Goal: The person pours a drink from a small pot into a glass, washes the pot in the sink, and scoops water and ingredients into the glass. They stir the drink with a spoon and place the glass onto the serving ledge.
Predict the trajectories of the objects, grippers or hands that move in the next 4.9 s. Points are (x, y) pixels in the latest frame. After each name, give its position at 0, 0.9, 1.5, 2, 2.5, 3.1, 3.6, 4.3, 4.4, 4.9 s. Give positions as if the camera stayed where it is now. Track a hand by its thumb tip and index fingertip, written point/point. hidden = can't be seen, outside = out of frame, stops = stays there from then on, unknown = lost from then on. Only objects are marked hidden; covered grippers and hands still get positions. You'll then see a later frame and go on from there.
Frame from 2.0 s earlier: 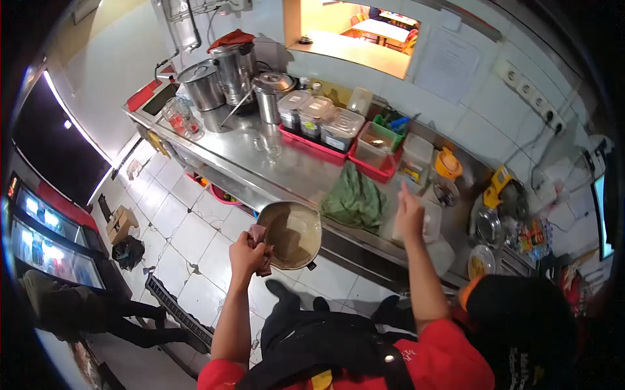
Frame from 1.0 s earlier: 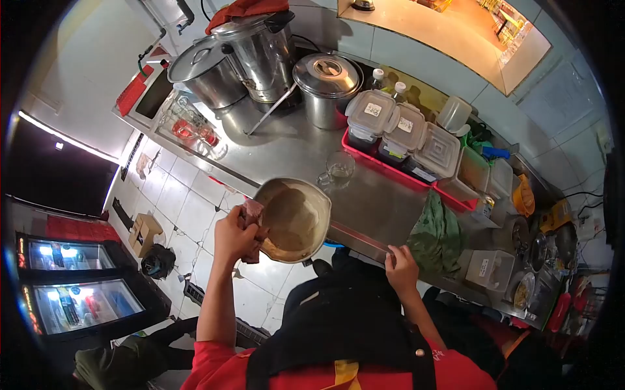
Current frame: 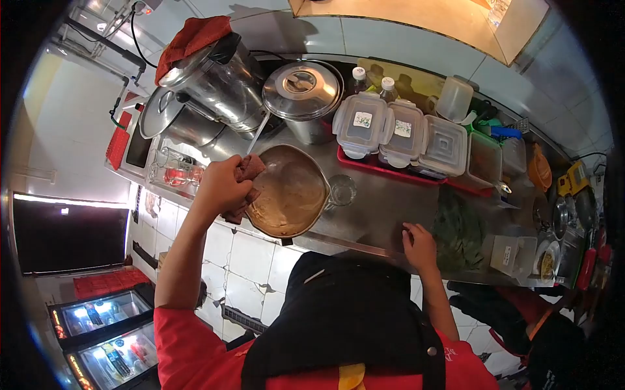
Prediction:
small metal pot: (286, 192) (297, 186) (306, 187) (319, 188) (343, 193) (361, 219) (360, 201) (301, 188) (285, 188) (198, 232)
pinkish-brown cloth: (247, 180) (264, 162) (277, 159) (298, 155) (340, 153) (321, 151) (303, 153) (259, 175) (243, 182) (182, 245)
left hand: (244, 181)/(240, 165) (261, 167)/(252, 154) (275, 165)/(266, 152) (291, 163)/(281, 150) (330, 164)/(332, 158) (364, 179)/(365, 164) (353, 171)/(348, 156) (260, 175)/(249, 165) (242, 180)/(232, 172) (180, 247)/(179, 245)
right hand: (406, 232)/(406, 225) (408, 231)/(409, 222) (409, 232)/(409, 222) (413, 230)/(412, 222) (418, 230)/(417, 221) (421, 228)/(419, 219) (425, 227)/(424, 217) (428, 236)/(429, 227) (420, 237)/(421, 229) (272, 249)/(276, 241)

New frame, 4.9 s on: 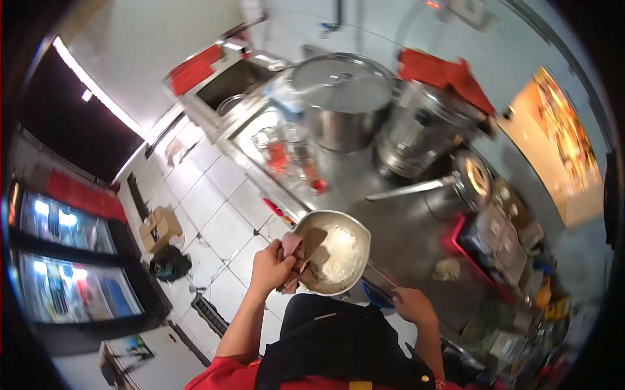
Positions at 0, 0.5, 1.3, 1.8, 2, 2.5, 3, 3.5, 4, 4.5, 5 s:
small metal pot: (330, 253) (208, 244) (176, 98) (210, 75) (220, 71) (227, 70) (227, 60) (227, 65) (219, 64) (213, 45) (213, 59)
pinkish-brown cloth: (292, 255) (190, 264) (161, 105) (202, 72) (212, 68) (219, 69) (218, 59) (217, 64) (220, 54) (204, 41) (208, 50)
left hand: (291, 256)/(282, 251) (189, 264)/(184, 263) (159, 107)/(157, 107) (200, 75)/(200, 74) (210, 71)/(210, 70) (217, 69)/(217, 70) (216, 60)/(216, 60) (215, 63)/(216, 64) (216, 58)/(218, 55) (205, 49)/(204, 48) (208, 55)/(209, 49)
right hand: (396, 298)/(395, 291) (273, 250)/(268, 237) (210, 38)/(213, 27) (226, 33)/(231, 34) (230, 35)/(234, 35) stops

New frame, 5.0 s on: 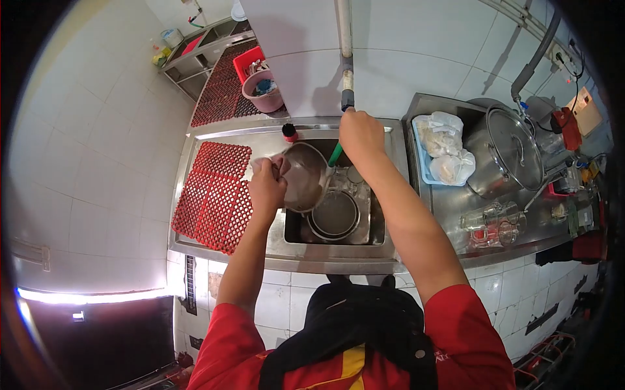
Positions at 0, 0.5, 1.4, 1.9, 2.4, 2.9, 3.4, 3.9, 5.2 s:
small metal pot: (303, 177) (338, 181) (335, 183) (323, 170) (312, 158) (305, 170) (329, 184) (323, 173) (295, 183)
pinkish-brown cloth: (269, 166) (309, 181) (306, 188) (295, 166) (276, 158) (271, 167) (303, 192) (294, 177) (260, 187)
tap with green hose: (338, 151) (338, 151) (338, 151) (338, 150) (345, 137) (342, 137) (336, 153) (336, 153) (347, 142)
left hand: (278, 174)/(271, 163) (310, 183)/(301, 178) (306, 187)/(298, 184) (295, 172)/(286, 164) (293, 172)/(290, 169) (286, 176)/(277, 168) (303, 192)/(296, 190) (296, 182)/(287, 178) (270, 200)/(270, 196)
right hand: (350, 121)/(353, 122) (350, 121)/(353, 120) (351, 120)/(354, 119) (351, 121)/(353, 116) (358, 121)/(350, 112) (354, 121)/(346, 112) (344, 128)/(351, 116) (347, 128)/(353, 117) (403, 269)/(407, 251)

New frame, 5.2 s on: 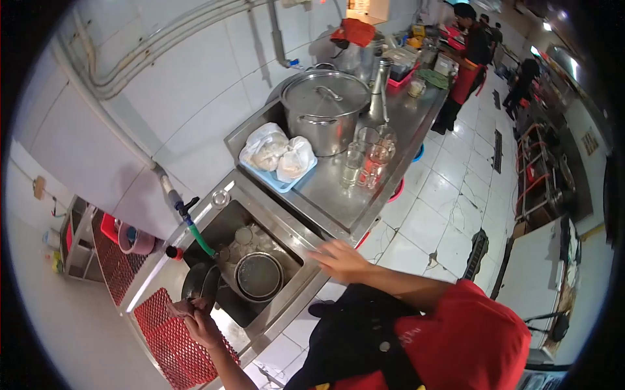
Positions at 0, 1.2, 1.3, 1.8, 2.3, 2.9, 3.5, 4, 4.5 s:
small metal pot: (201, 286) (371, 242) (405, 229) (389, 235) (376, 245) hidden hidden hidden hidden
pinkish-brown cloth: (184, 309) (365, 271) (397, 252) (395, 255) (386, 261) (385, 252) (383, 242) (441, 215) (494, 183)
left hand: (200, 312)/(195, 310) (371, 263)/(361, 266) (400, 249)/(388, 249) (384, 249)/(388, 248) (382, 261)/(379, 256) (381, 249)/(379, 248) (375, 241)/(377, 234) (416, 224)/(417, 227) (499, 181)/(496, 181)
right hand: (324, 265)/(309, 253) (475, 262)/(475, 264) (477, 286)/(477, 289) (483, 334)/(481, 338) (471, 281)/(471, 287) (472, 264)/(473, 270) (474, 259)/(475, 265) unknown

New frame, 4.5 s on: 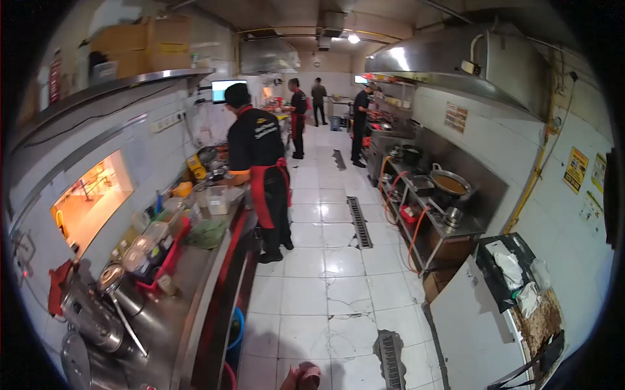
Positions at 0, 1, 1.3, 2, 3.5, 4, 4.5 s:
pinkish-brown cloth: (307, 373) (399, 216) (402, 180) (403, 145) hidden hidden hidden
left hand: (313, 366)/(313, 363) (392, 211)/(394, 209) (394, 176)/(395, 171) (399, 143)/(401, 142) (367, 186)/(363, 190) (373, 211)/(372, 217) (350, 215)/(347, 220)
right hand: outside (404, 222)/(404, 218) (415, 189)/(412, 188) (401, 143)/(401, 143) (437, 143)/(440, 141) (391, 129)/(389, 129) (349, 133)/(340, 132)

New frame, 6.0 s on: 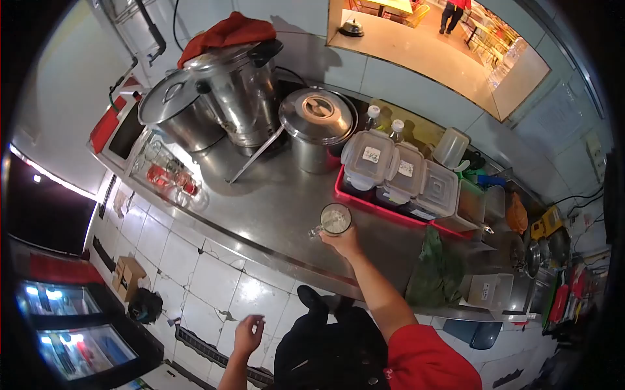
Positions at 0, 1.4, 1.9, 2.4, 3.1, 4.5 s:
clear glass mug: (334, 220) (318, 208) (321, 211) (322, 208) (336, 196) (345, 192)
labelled plastic container lid: (369, 156) (428, 174) (401, 164) stops
small metal ladle: hidden hidden hidden hidden (360, 160) (343, 171)
left hand: (262, 322)/(262, 319) (312, 224)/(298, 221) (311, 223)/(308, 219) (313, 222)/(295, 218) (327, 214)/(304, 209) (337, 212)/(316, 209)
right hand: (320, 236)/(332, 215) (442, 159)/(449, 161) (360, 175)/(379, 177) (365, 151)/(367, 149) (414, 135)/(406, 141) (410, 176)/(399, 176)

